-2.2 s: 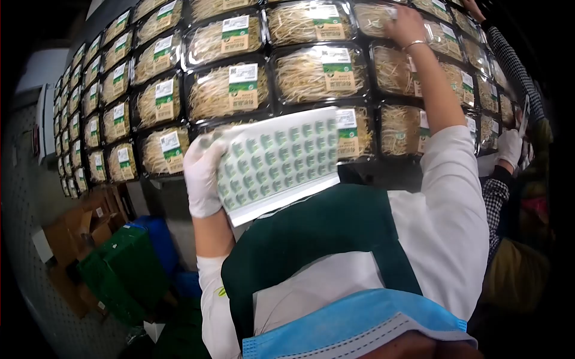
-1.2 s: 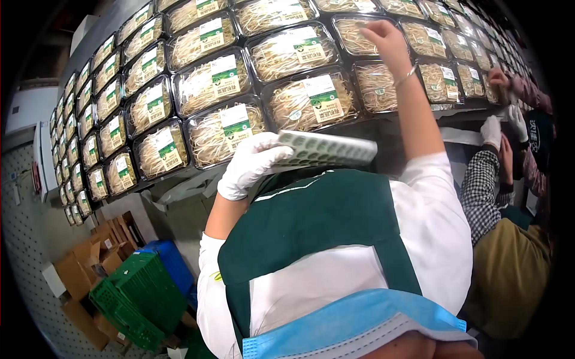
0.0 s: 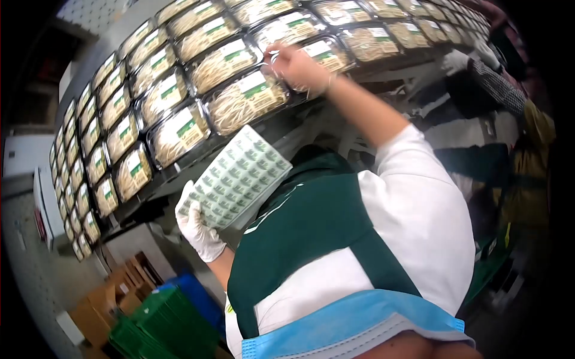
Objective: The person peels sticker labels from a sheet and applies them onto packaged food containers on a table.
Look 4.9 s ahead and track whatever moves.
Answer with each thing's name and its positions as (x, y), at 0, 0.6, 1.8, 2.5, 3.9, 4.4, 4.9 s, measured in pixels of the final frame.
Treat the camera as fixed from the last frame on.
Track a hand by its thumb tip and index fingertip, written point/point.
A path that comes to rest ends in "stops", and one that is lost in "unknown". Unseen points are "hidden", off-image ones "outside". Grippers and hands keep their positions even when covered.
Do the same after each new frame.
white sheet of green stickers: (238, 178) (234, 181) (209, 124) (196, 140) (186, 161) (187, 159) (185, 146)
left hand: (197, 202)/(191, 189) (193, 195)/(184, 186) (170, 141)/(168, 139) (157, 164)/(156, 163) (155, 191)/(159, 186) (156, 192)/(160, 189) (154, 179)/(154, 177)
right hand: (264, 69)/(265, 59) (255, 135)/(254, 128) (214, 75)/(208, 71) outside outside (165, 6)/outside (167, 6)/outside

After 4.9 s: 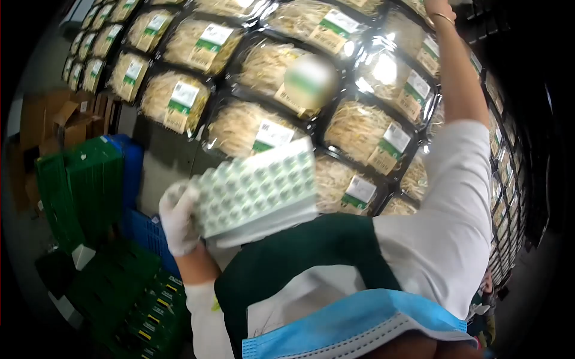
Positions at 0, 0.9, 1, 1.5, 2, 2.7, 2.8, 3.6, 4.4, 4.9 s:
white sheet of green stickers: (256, 193) (181, 223) (197, 194) (189, 154) (176, 155) (173, 171) (174, 170) (140, 201) (141, 175) (127, 127)
left hand: (196, 190)/(196, 182) (147, 180)/(153, 172) (147, 166)/(154, 157) (139, 139)/(144, 137) (133, 131)/(137, 126) (133, 141)/(136, 140) (134, 141)/(137, 138) (143, 179)/(148, 169) (122, 161)/(124, 153) (101, 124)/(104, 104)
right hand: outside (175, 191)/(162, 190) (234, 114)/(228, 106) (410, 38)/(433, 49) (391, 79)/(411, 76) (383, 163)/(411, 155) (335, 199)/(361, 180) (134, 179)/(128, 174) (264, 83)/(285, 86) (180, 92)/(192, 77)

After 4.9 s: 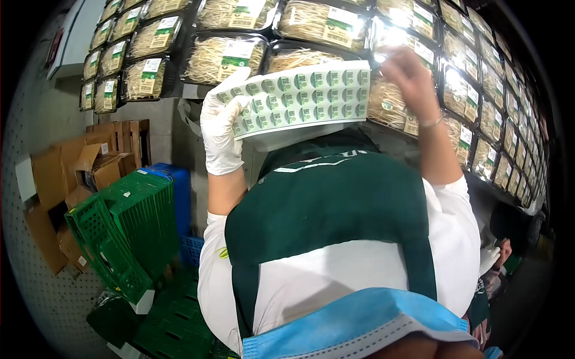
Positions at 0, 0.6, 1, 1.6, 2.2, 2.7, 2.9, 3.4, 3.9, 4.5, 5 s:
white sheet of green stickers: (299, 99) (226, 144) (214, 149) (262, 103) (255, 91) (247, 97) (245, 99) (238, 98) (223, 67) (168, 106) (193, 76)
left hand: (244, 100)/(237, 76) (186, 140)/(183, 120) (176, 134)/(175, 127) (213, 89)/(217, 84) (203, 86)/(204, 85) (189, 102)/(189, 103) (190, 105)/(189, 106) (187, 109)/(186, 109) (180, 75)/(184, 68) (150, 94)/(153, 90) (151, 78)/(155, 72)
right hand: (383, 61)/(383, 49) (285, 121)/(291, 115) (256, 115)/(255, 96) (367, 24)/(364, 19) outside outside outside outside outside (157, 84)/(151, 80) outside

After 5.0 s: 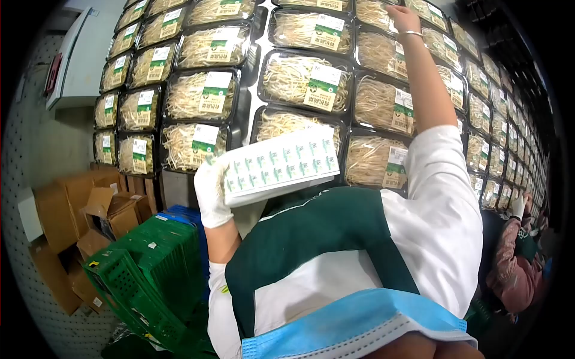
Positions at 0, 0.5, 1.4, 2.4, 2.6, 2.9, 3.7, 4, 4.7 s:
white sheet of green stickers: (279, 165) (267, 175) (247, 206) (246, 208) (247, 205) (249, 202) (251, 201) (252, 213) (246, 246)
left hand: (224, 162)/(225, 153) (210, 169)/(213, 166) (198, 195)/(201, 191) (195, 196)/(197, 193) (196, 193)/(199, 190) (199, 193)/(201, 189) (201, 191)/(204, 188) (207, 198)/(211, 188) (223, 238)/(226, 233)
right hand: (381, 7)/(384, 10) (385, 45)/(390, 37) (405, 114)/(424, 101) (379, 175)/(386, 155) (377, 158)/(386, 145) (393, 110)/(400, 105) (413, 107)/(429, 101) (404, 113)/(418, 102) (247, 201)/(248, 197)

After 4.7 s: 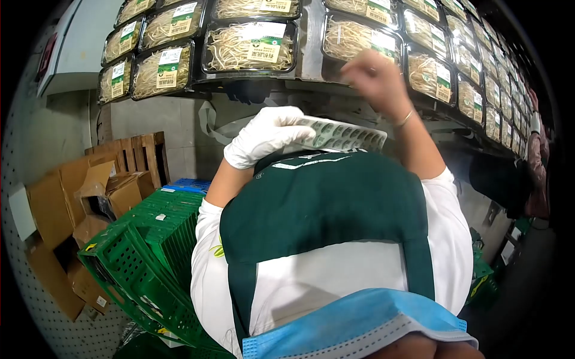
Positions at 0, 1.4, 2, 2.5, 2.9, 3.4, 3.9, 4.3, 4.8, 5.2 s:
white sheet of green stickers: (337, 136) (294, 70) (280, 98) (297, 75) (293, 62) (282, 65) (277, 70) (234, 78) (178, 134) (150, 149)
left hand: (306, 129)/(306, 125) (248, 76)/(238, 60) (232, 94)/(226, 93) (244, 67)/(243, 61) (237, 63)/(235, 60) (229, 77)/(223, 80) (225, 88)/(221, 90) (190, 94)/(191, 87) (148, 143)/(149, 138) (139, 145)/(141, 136)
right hand: (345, 72)/(347, 67) (349, 57)/(348, 39) (322, 57)/(318, 38) (332, 22)/(328, 15) outside outside outside outside (224, 49)/(214, 31) (145, 131)/(133, 117)

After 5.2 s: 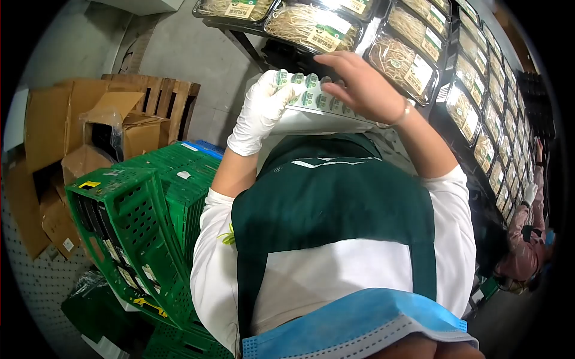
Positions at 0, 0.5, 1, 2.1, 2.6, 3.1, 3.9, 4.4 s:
white sheet of green stickers: (314, 103) (334, 80) (331, 66) (324, 27) outside outside (240, 1) outside
left hand: (293, 88)/(295, 80) (303, 58)/(302, 52) (284, 46)/(282, 42) (269, 2)/(267, 5) outside outside outside outside
right hand: (331, 83)/(325, 57) (353, 55)/(351, 49) (424, 23)/(434, 27) outside outside outside outside outside

